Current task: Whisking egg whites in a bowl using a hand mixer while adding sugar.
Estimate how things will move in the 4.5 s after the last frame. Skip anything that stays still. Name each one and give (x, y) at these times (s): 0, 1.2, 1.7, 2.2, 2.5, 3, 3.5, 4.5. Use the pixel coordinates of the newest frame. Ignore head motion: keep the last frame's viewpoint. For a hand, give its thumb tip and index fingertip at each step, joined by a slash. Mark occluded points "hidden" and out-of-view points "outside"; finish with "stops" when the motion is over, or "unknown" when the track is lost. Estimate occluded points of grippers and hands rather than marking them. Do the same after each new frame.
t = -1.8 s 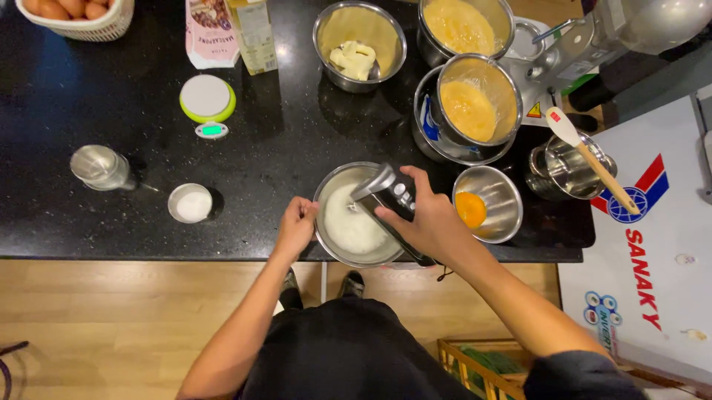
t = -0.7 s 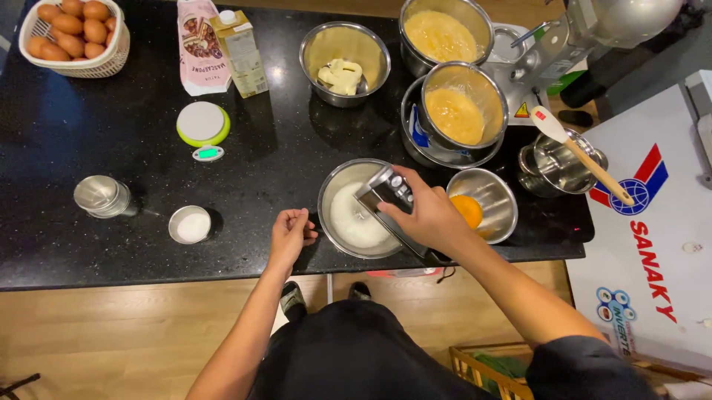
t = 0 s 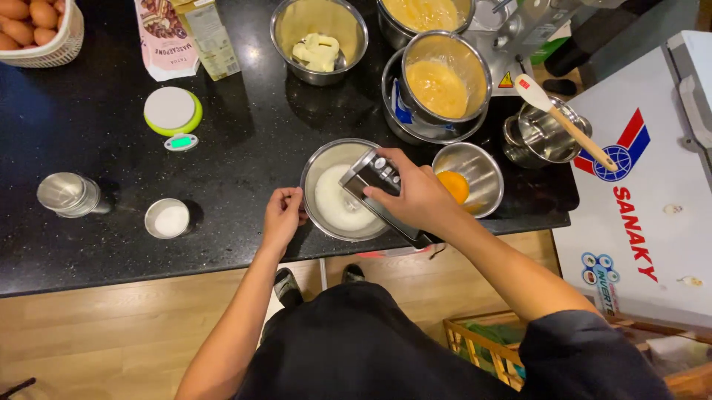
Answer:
steel bowl of egg whites: (350, 189) (357, 201) stops
left hand: (299, 190)/(300, 193) (293, 200)/(300, 212) (297, 196)/(300, 204) (296, 191)/(294, 195) (346, 171)/(341, 144) (345, 162)/(361, 154) (345, 159)/(359, 154) (345, 146)/(362, 148)
right hand: (366, 194)/(379, 152) (361, 194)/(373, 153) (360, 192)/(373, 150) (362, 197)/(375, 157) (357, 199)/(367, 159) (353, 197)/(364, 157) (355, 198)/(366, 155) (359, 193)/(370, 152)

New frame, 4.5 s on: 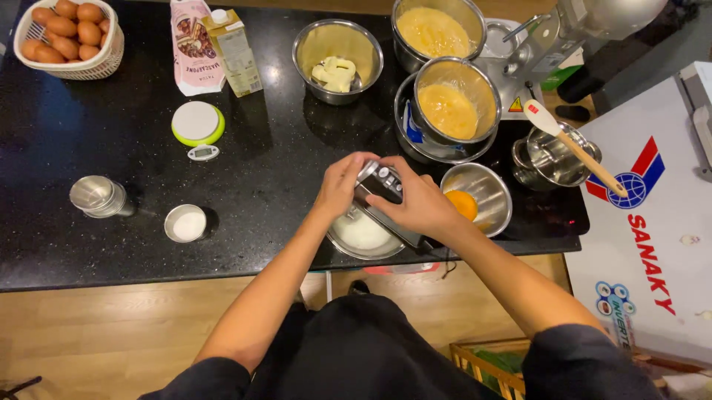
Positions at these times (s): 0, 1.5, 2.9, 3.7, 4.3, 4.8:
black and silver hand mixer: (385, 194) (382, 198) (372, 183) (369, 197) (389, 212) (409, 203)
left hand: (357, 157)/(373, 160) (324, 214)/(331, 225) (312, 224)/(337, 240) (319, 168)/(328, 188) (310, 213)/(330, 230) (305, 213)/(326, 230)
right hand: (370, 201)/(382, 163) (372, 204)/(383, 164) (360, 192)/(371, 151) (354, 206)/(361, 163) (375, 218)/(383, 179) (403, 190)/(411, 166)

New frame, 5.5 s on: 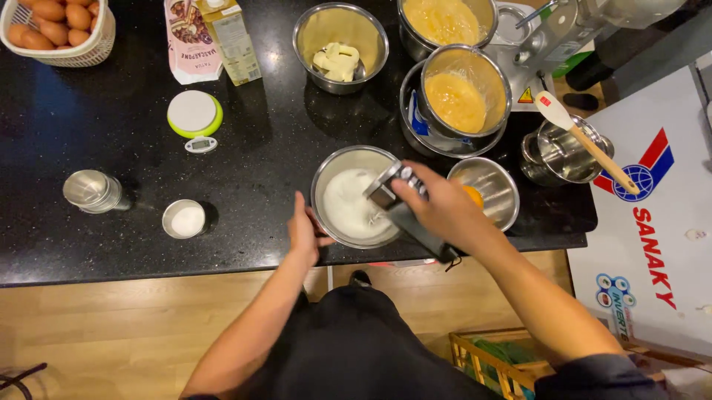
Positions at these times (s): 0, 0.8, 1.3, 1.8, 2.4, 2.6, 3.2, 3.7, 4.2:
black and silver hand mixer: (402, 201) (380, 188) (394, 190) (393, 200) (400, 202) (394, 190) (397, 204) (390, 193) (389, 191)
steel bowl of egg whites: (360, 197) (368, 200) (368, 200) (378, 206) stops
left hand: (300, 195)/(322, 215) (294, 202)/(313, 216) (298, 195)/(311, 207) (319, 191)/(325, 201) (323, 185)/(327, 189) (327, 186)/(329, 186) (327, 185)/(330, 185) (326, 185)/(330, 185) (334, 217)/(340, 226)
right hand: (393, 187)/(401, 165) (377, 183)/(387, 154) (384, 188)/(394, 159) (383, 204)/(396, 163) (388, 207)/(402, 164) (385, 201)/(401, 159) (383, 212)/(398, 170) (378, 200)/(395, 161) (379, 198)/(397, 159)

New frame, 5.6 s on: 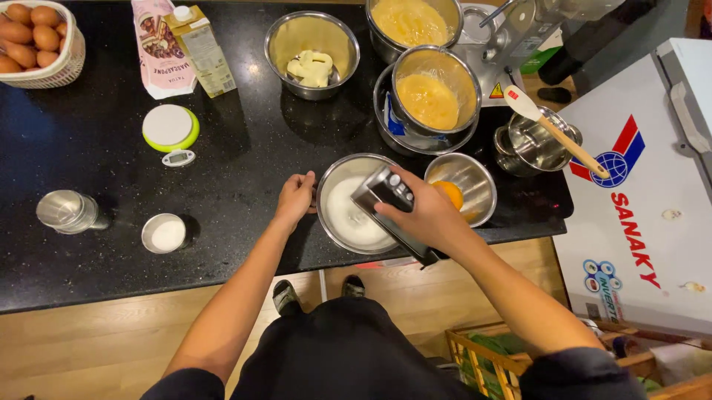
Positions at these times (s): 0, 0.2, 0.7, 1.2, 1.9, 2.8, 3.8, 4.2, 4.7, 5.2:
left hand: (312, 172)/(315, 184) (311, 171)/(317, 185) (309, 197)/(318, 214) (297, 203)/(310, 218) (313, 186)/(322, 201) (310, 218)/(328, 226) (305, 188)/(312, 203) (308, 186)/(309, 196) (306, 189)/(313, 200) (306, 188)/(315, 202)
right hand: (377, 210)/(390, 166) (372, 210)/(385, 167) (372, 206)/(386, 165) (372, 212)/(382, 170) (377, 206)/(391, 166) (370, 220)/(379, 176) (374, 220)/(384, 177) (380, 213)/(390, 171) stops

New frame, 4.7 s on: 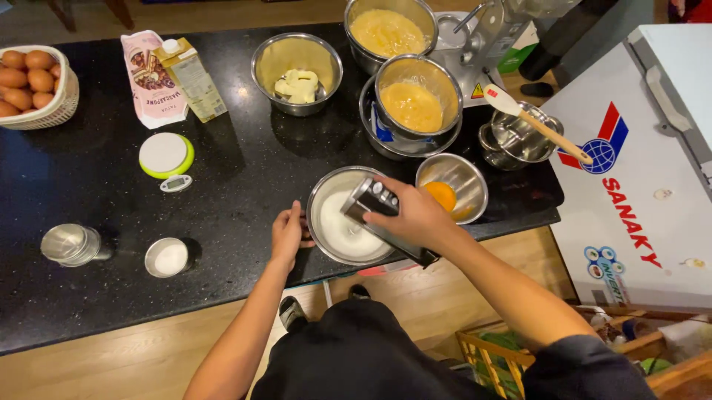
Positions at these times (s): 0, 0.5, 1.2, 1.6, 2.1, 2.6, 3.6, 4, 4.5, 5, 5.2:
black and silver hand mixer: (379, 210) (383, 211) (378, 219) (369, 205) (337, 203) (369, 203) (368, 223) (365, 211) (363, 218) (357, 236) (336, 231)
steel bowl of egg whites: (355, 216) (359, 218) (358, 220) (353, 217) (350, 219) (334, 224) (318, 250) stops
left hand: (298, 202)/(306, 213) (297, 202)/(308, 215) (295, 193)/(309, 208) (294, 181)/(310, 199) (298, 178)/(311, 200) (279, 216)/(291, 238) (276, 225)/(293, 238) (268, 213)/(281, 231) (284, 220)/(292, 234) (275, 242)/(283, 253) (275, 249)/(285, 258)
right hand: (365, 220)/(375, 177) (370, 219)/(379, 176) (365, 229)/(369, 188) (355, 217)/(360, 173) (326, 216)/(331, 171) (356, 211)/(365, 170) (356, 210)/(362, 186) (353, 204)/(361, 177) (348, 206)/(357, 181) (344, 228)/(352, 197) (327, 227)/(335, 196)

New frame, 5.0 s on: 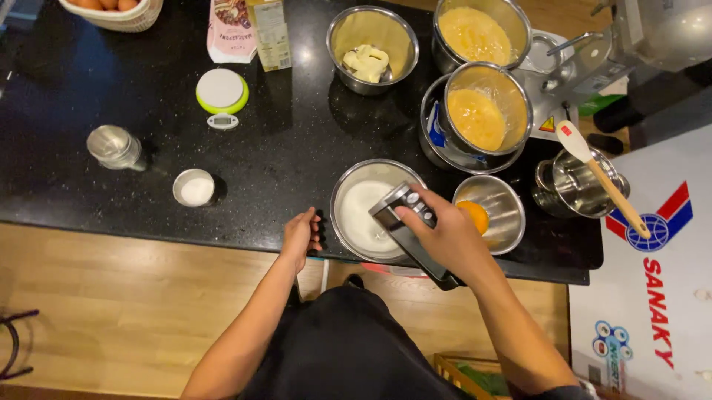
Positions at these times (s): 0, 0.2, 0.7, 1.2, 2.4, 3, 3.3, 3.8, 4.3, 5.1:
black and silver hand mixer: (408, 222) (388, 212) (379, 213) (387, 210) (394, 237) (370, 210) (399, 225) (355, 221) (394, 223) (387, 229)
small metal cup of sugar: (194, 188) (194, 188) (194, 188) (194, 188) (285, 216) (279, 227) (281, 229) stops
left hand: (313, 209)/(317, 221) (311, 216)/(318, 227) (293, 224)/(300, 233) (244, 210)/(221, 217) (304, 230)/(273, 204) (300, 241)/(269, 218) stops
right hand: (399, 212)/(411, 184) (383, 206)/(395, 179) (372, 204)/(383, 176) (387, 195)/(400, 173) (384, 229)/(398, 199) (364, 200)/(375, 175) (395, 211)/(405, 189) (349, 214)/(357, 188) (389, 216)/(400, 189) (376, 235)/(387, 193)

